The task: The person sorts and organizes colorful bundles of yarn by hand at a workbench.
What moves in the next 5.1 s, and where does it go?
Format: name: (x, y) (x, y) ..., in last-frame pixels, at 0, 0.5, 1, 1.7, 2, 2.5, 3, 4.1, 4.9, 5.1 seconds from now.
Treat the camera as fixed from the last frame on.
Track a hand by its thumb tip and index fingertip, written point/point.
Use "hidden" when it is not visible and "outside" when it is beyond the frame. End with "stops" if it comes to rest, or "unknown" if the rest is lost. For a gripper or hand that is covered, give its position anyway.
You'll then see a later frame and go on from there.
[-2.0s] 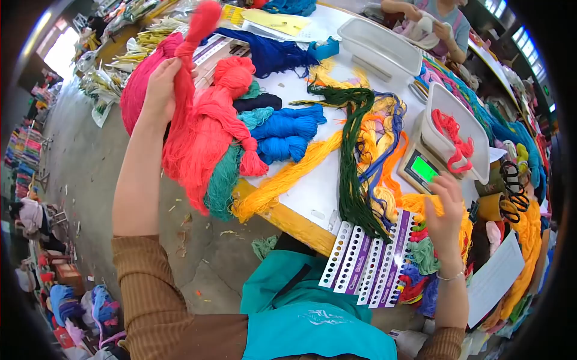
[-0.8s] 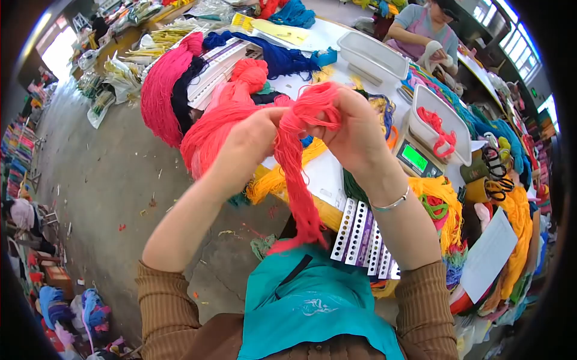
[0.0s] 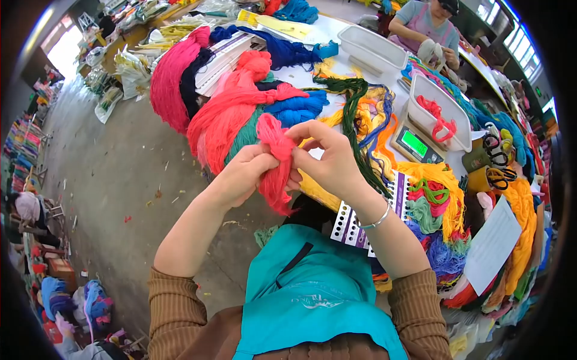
small coral-red yarn skein: (277, 157) (283, 145) (288, 144) (282, 147) (282, 153) (274, 170) (268, 172) (258, 183) (271, 185) (271, 185)
left hand: (277, 159)/(294, 159) (278, 162)/(281, 143) (276, 170)/(272, 166) (269, 172)/(278, 159) (275, 165)/(275, 158) (258, 158)/(267, 153) (268, 162)/(270, 165) (248, 156)/(276, 143) (263, 166)/(282, 156) (253, 164)/(272, 154)
right hand: (293, 150)/(291, 135) (299, 149)/(301, 143) (301, 161)/(298, 153) (302, 152)/(296, 151) (302, 146)/(301, 141) (283, 183)/(289, 165) (272, 185)/(267, 140) (263, 178)/(264, 176) (270, 175)/(269, 176) (285, 167)/(281, 169)

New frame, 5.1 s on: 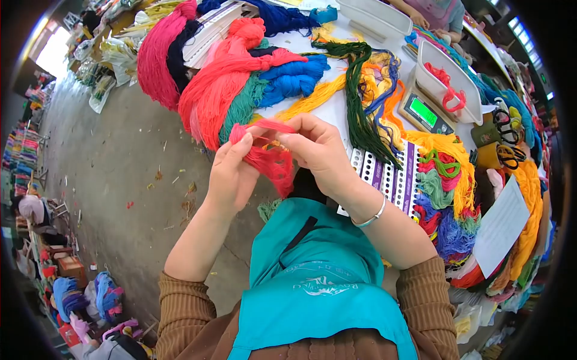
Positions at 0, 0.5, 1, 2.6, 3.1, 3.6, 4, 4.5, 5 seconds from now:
small coral-red yarn skein: (268, 157) (269, 156) (273, 166) hidden hidden (249, 125) (263, 145) (236, 158) (217, 166)
left hand: (245, 135)/(268, 122) (259, 143)/(279, 128) (258, 142)/(280, 129) unknown
right hand: (282, 136)/(278, 138) (270, 152)/(266, 146) (273, 153)/(270, 151) unknown

